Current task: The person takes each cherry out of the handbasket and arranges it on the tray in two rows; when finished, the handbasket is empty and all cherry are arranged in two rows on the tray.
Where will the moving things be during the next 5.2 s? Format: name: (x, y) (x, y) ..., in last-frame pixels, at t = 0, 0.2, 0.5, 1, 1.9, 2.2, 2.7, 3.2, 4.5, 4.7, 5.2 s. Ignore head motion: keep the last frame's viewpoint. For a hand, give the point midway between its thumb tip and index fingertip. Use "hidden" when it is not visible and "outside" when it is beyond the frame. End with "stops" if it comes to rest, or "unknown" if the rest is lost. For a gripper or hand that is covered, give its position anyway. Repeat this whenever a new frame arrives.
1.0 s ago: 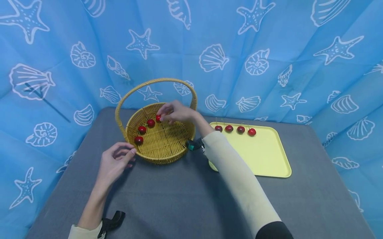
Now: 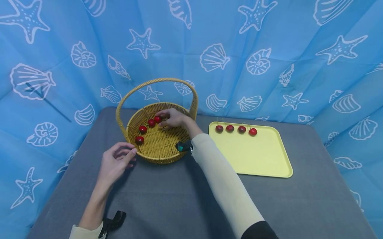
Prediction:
red cherry: (158, 119) (159, 122) (158, 125) (160, 124) (169, 116) (183, 120) (213, 128) (221, 139) (222, 143) stops
right hand: (161, 121) (161, 123) (161, 126) (161, 125) (171, 118) (185, 123) (216, 130) (224, 141) (223, 140) (216, 137) (192, 134)

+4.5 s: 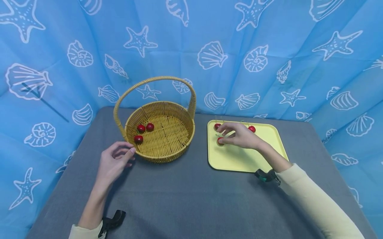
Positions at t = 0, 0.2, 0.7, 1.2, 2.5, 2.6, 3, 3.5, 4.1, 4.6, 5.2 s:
red cherry: (150, 127) (150, 127) (150, 127) (150, 127) (150, 127) (150, 127) (151, 129) (151, 126) (157, 121) (181, 125) (224, 128)
right hand: (222, 138) (215, 135) (191, 132) (165, 126) (154, 127) (153, 127) (154, 131) (154, 129) (159, 123) (183, 128) (226, 132)

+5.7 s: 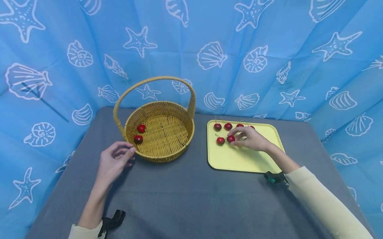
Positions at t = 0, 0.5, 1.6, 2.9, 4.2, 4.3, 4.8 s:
right hand: (234, 141) (234, 143) (217, 131) (155, 121) (145, 130) (145, 132) (144, 133)

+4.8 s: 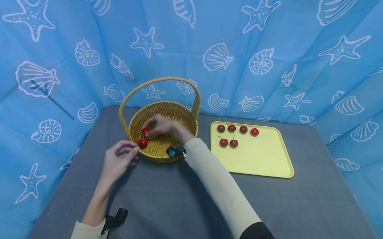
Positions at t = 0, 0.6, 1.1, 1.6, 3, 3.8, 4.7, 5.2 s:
red cherry: (146, 131) (156, 121) (166, 121) (183, 124) (245, 140) (245, 143) stops
right hand: (148, 133) (159, 122) (168, 122) (184, 127) (247, 142) (247, 145) (231, 135) (199, 132)

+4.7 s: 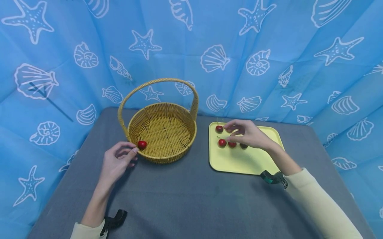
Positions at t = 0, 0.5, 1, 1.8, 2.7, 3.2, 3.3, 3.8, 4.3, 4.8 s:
red cherry: (142, 145) (142, 145) (142, 145) (142, 145) (141, 145) (148, 134) (151, 132) (171, 130) (210, 127) (245, 131)
right hand: (229, 135) (197, 133) (164, 130) (151, 132) (145, 147) (151, 136) (154, 133) (173, 131) (214, 129) (249, 134)

